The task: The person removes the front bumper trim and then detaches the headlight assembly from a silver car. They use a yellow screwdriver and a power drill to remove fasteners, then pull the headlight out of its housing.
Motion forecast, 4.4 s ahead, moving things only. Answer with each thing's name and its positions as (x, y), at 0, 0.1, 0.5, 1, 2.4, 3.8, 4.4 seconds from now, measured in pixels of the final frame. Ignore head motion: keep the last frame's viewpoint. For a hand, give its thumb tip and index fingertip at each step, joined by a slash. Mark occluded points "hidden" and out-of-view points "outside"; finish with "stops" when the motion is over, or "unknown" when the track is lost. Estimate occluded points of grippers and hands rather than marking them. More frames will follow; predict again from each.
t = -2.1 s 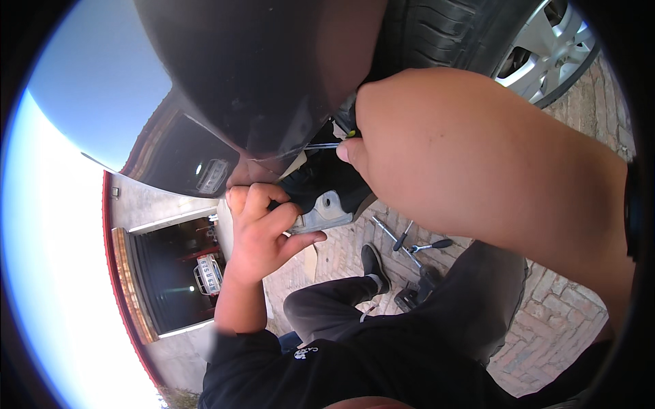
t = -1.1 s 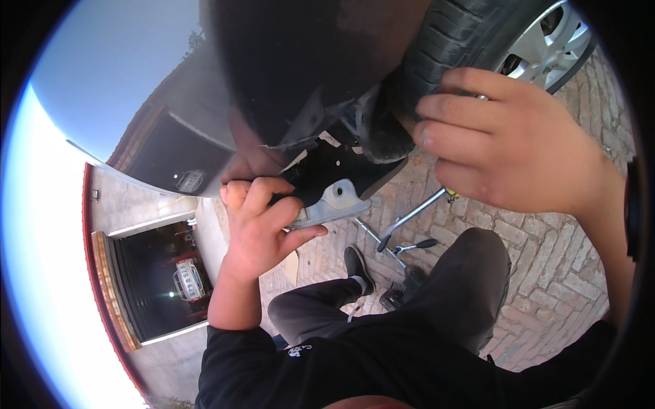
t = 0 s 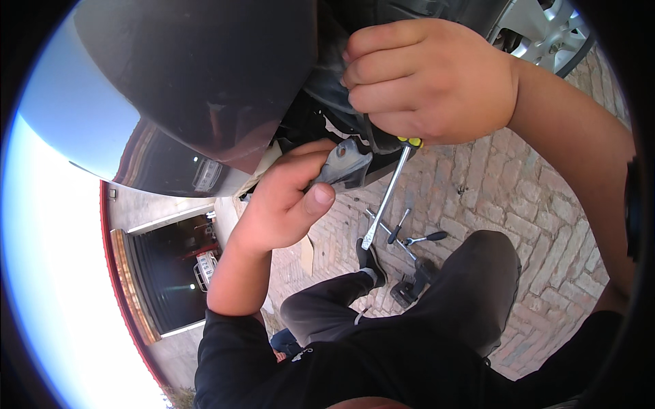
yellow and black screwdriver: (408, 145) (408, 151) (440, 183) (339, 113) (328, 121) (267, 172) (548, 203)
dark gray front bumper: (340, 169) (342, 163) (354, 156) (365, 156) (367, 159) (279, 190) (425, 115)
left hand: (344, 198)/(351, 155) (361, 192)/(356, 144) (376, 191)/(355, 127) (382, 189)/(357, 126) (383, 179)/(366, 128) (377, 187)/(376, 150) (384, 177)/(351, 142)
right hand: (422, 126)/(398, 102) (425, 128)/(401, 104) (431, 150)/(413, 121) (389, 127)/(392, 99) (376, 117)/(360, 97) (266, 177)/(320, 167) (538, 211)/(557, 208)

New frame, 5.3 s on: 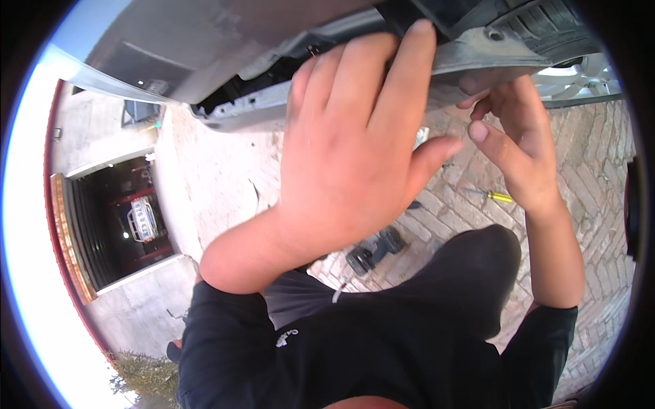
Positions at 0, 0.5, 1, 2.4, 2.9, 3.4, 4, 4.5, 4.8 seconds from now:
dark gray front bumper: (440, 84) (248, 117) stops
black-handled socket driver: (368, 188) (368, 188) (368, 188) (372, 186) (369, 191) (312, 128) (310, 119) (317, 95) (303, 122)
left hand: (436, 135)/(419, 54) (353, 190)/(356, 176) (351, 188)/(356, 180) (376, 188)/(367, 179) (367, 196)/(366, 201) (267, 119)/(331, 139) (270, 95)/(325, 108) (275, 94)/(312, 106) (270, 89)/(304, 116)
right hand: (482, 119)/(475, 67) (481, 155)/(481, 146) (438, 251)/(444, 247) (366, 203)/(372, 204) (353, 218)/(362, 215) (293, 174)/(321, 170) (270, 132)/(280, 161) (287, 131)/(325, 137) (238, 123)/(237, 184)

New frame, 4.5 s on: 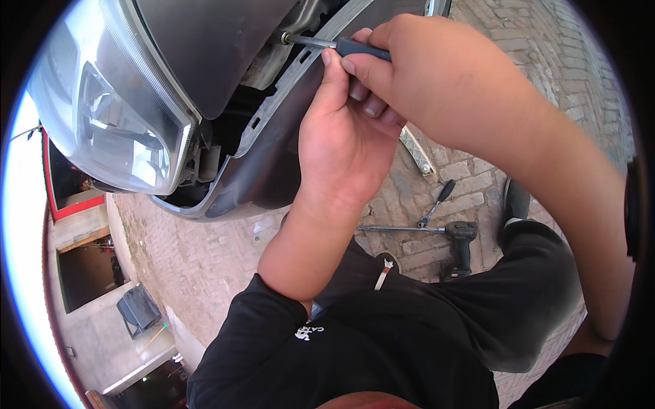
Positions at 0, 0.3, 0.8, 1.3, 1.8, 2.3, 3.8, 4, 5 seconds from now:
black-handled socket driver: (350, 48) (361, 49) (353, 37) (353, 34) (425, 12) (413, 18) hidden hidden (399, 208)
left hand: (319, 52)/(364, 32) (311, 50)/(362, 46) (325, 56)/(376, 50) (330, 35)/(387, 20) (363, 2)/(400, 19) (376, 12)/(411, 20) (421, 13)/(445, 13) (456, 35)/(468, 37) (398, 212)/(396, 207)
right hand: (360, 60)/(385, 72) (324, 34)/(373, 84) (349, 54)/(414, 66) (339, 40)/(399, 67) outside/(420, 34) (383, 1)/(424, 41) (480, 211)/(490, 215) (469, 250)/(477, 248) (459, 254)/(462, 247)

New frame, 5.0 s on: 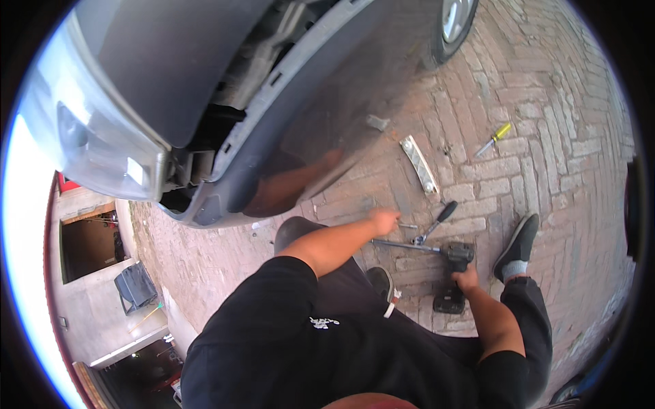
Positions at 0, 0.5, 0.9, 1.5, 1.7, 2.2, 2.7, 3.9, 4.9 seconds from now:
cordless impact driver with extension bar: (456, 270) (502, 263) (554, 381) (562, 387) (564, 380) (554, 374) (559, 365) (566, 361) (565, 382)
left hand: (397, 226)/(396, 220) (397, 244)/(390, 235) (384, 231)/(385, 207) (266, 82)/(328, 41) (261, 79)/(326, 39) (260, 80)/(322, 40) (261, 78)/(322, 38) (274, 73)/(331, 39) (296, 59)/(370, 33)
right hand: (453, 277)/(457, 269) (497, 271)/(500, 268) (560, 325)/(570, 295) (534, 344)/(538, 312) (527, 345)/(539, 302) (520, 352)/(531, 299) (526, 352)/(535, 288) (536, 349)/(532, 294) (518, 361)/(533, 304)

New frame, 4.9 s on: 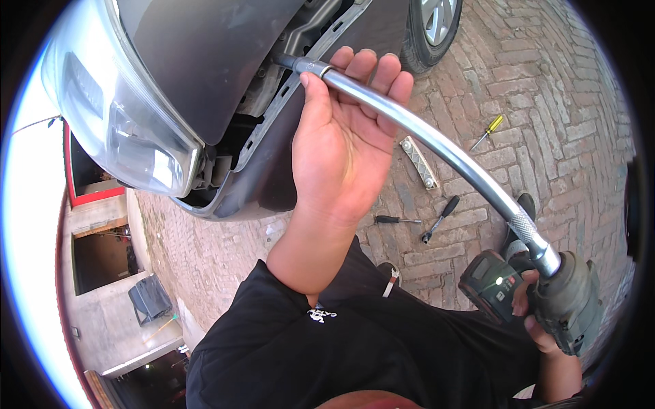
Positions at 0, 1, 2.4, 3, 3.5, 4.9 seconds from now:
cordless impact driver with extension bar: (542, 299) (581, 243) (572, 252) (513, 230) (470, 258) (457, 244)
left hand: (299, 77)/(347, 55) (299, 45)/(346, 23) (355, 68)/(414, 53) (398, 197)/(406, 203) (392, 231)/(395, 238) (221, 139)/(157, 97)
right hand: (520, 329)/(526, 272) (560, 283)/(543, 225) (564, 287)/(558, 240) (513, 244)/(509, 232) (470, 260)/(471, 258) (459, 208)/(457, 200)

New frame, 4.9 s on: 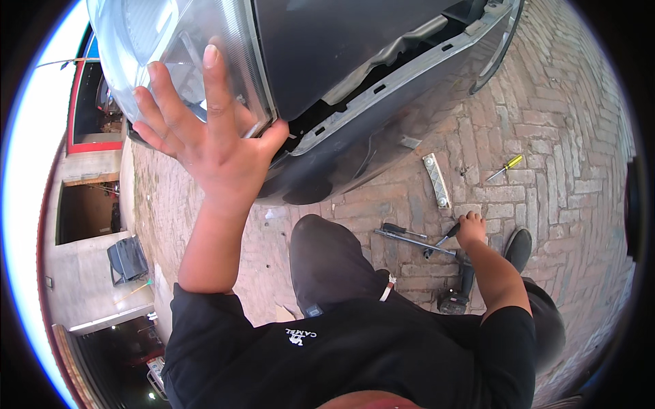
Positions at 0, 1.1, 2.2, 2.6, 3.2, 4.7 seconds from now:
black-handled socket driver: (402, 230) (402, 230) (402, 230) (402, 230) (407, 230) (447, 114)
left hand: (275, 115)/(230, 45) (261, 109)/(216, 47) (254, 111)/(190, 70) (262, 114)/(206, 69) (262, 110)/(209, 68) (405, 78)/(460, 74)
right hand: (462, 231)/(462, 223) (472, 241)/(470, 235) (430, 236)/(428, 230) (423, 233)/(422, 233) (418, 236)/(420, 234) (466, 147)/(476, 114)

